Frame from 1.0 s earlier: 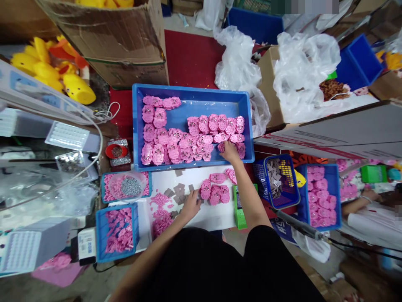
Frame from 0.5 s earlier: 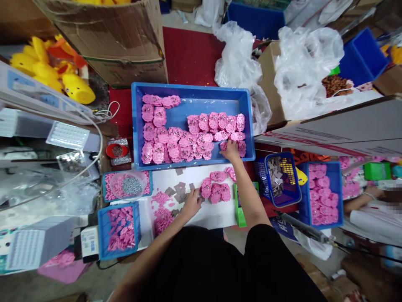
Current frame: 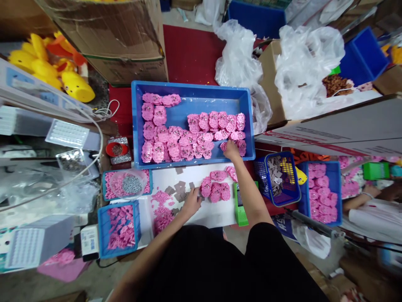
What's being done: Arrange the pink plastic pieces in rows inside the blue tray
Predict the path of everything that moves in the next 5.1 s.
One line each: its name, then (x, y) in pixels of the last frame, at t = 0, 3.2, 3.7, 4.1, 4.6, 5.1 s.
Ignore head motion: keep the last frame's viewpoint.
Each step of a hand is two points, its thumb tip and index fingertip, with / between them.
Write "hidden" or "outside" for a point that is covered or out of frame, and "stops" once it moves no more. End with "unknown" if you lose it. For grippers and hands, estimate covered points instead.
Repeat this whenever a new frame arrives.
stack of pink plastic pieces: (225, 147) (215, 175) (214, 174) (216, 175) stops
left hand: (203, 195)/(201, 187) (211, 175)/(209, 169) (213, 174)/(210, 170) (212, 176)/(209, 173) (206, 175)/(204, 173) (206, 175)/(204, 173)
right hand: (222, 149)/(226, 144) (219, 170)/(214, 163) (217, 170)/(216, 165) (224, 170)/(222, 167) (236, 149)/(243, 144) (235, 149)/(241, 146)

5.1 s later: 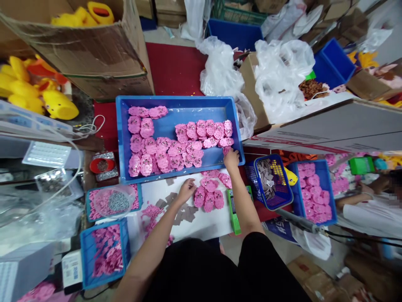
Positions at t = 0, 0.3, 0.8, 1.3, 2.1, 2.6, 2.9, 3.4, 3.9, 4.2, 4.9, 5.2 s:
stack of pink plastic pieces: (228, 152) (228, 151) (227, 152) (227, 152) (216, 153) (215, 155) (206, 184) (206, 184) (208, 184) (208, 182) hidden hidden
right hand: (225, 154)/(230, 150) (225, 153)/(230, 149) (223, 154)/(229, 151) (222, 155)/(228, 150) (214, 158)/(215, 151) (219, 162)/(213, 152) (214, 188)/(207, 181) (208, 190)/(206, 181) (213, 191)/(208, 177) (213, 189)/(209, 177) (168, 118)/(159, 110) (164, 113)/(156, 106)

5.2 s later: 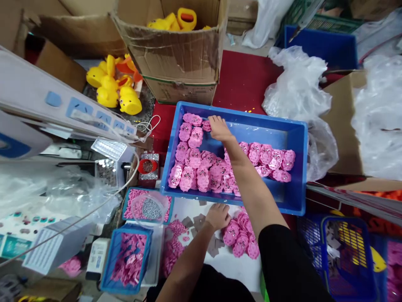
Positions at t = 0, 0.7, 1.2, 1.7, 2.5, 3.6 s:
stack of pink plastic pieces: (207, 126) (208, 126) (209, 127) (199, 130) (229, 213) hidden
left hand: (230, 214)/(227, 210) (228, 216)/(227, 212) (228, 211)/(224, 208) (230, 211)/(226, 207) (228, 204)/(226, 196) (219, 212)/(219, 203)
right hand: (214, 129)/(208, 121) (213, 130)/(208, 123) (205, 133)/(211, 127) (197, 134)/(203, 128) (224, 217)/(232, 210) (224, 205)/(233, 203)

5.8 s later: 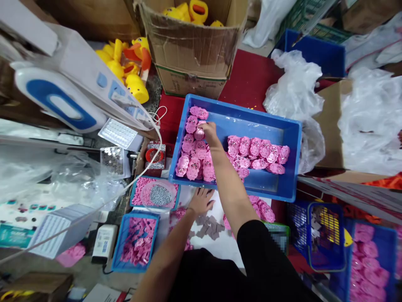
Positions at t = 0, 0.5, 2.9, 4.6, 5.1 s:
stack of pink plastic pieces: (204, 131) (207, 129) (239, 247) hidden hidden
left hand: (213, 201)/(213, 191) (213, 201)/(212, 190) (194, 191)/(192, 193) (210, 201)/(211, 196) (211, 202)/(211, 196)

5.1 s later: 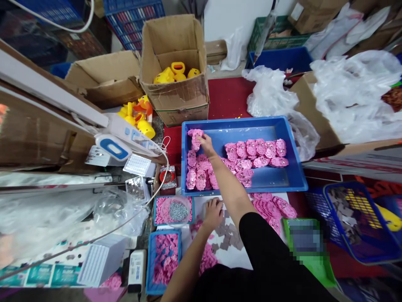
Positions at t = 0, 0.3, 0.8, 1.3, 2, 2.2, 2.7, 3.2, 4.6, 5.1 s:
stack of pink plastic pieces: hidden (212, 136) (234, 237) (237, 263) (241, 263) (242, 262) (242, 254) (244, 249) (251, 254) (251, 254)
left hand: (225, 210)/(224, 204) (225, 205)/(222, 201) (223, 228)/(225, 226) (229, 249)/(228, 245) (241, 258)/(238, 251) (241, 252)/(239, 249) (240, 247)/(237, 243) (245, 251)/(241, 248) (203, 141)/(202, 136) (201, 143)/(201, 136)

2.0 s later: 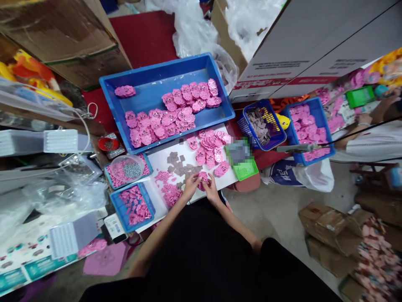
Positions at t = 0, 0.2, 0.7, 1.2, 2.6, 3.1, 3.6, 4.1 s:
stack of pink plastic pieces: (203, 180) (205, 180) (205, 176) (205, 172) (209, 171) stops
stack of pink plastic pieces: (125, 91) (125, 91) (125, 91) (125, 91) (133, 88) (132, 91) (134, 94) (166, 116)
left hand: (201, 176)/(200, 174) (203, 174)/(202, 173) (202, 172)/(200, 171) (204, 171)/(202, 171) (142, 93)/(139, 87) (140, 95)/(138, 87) (143, 99)/(135, 84) (172, 122)/(170, 106)

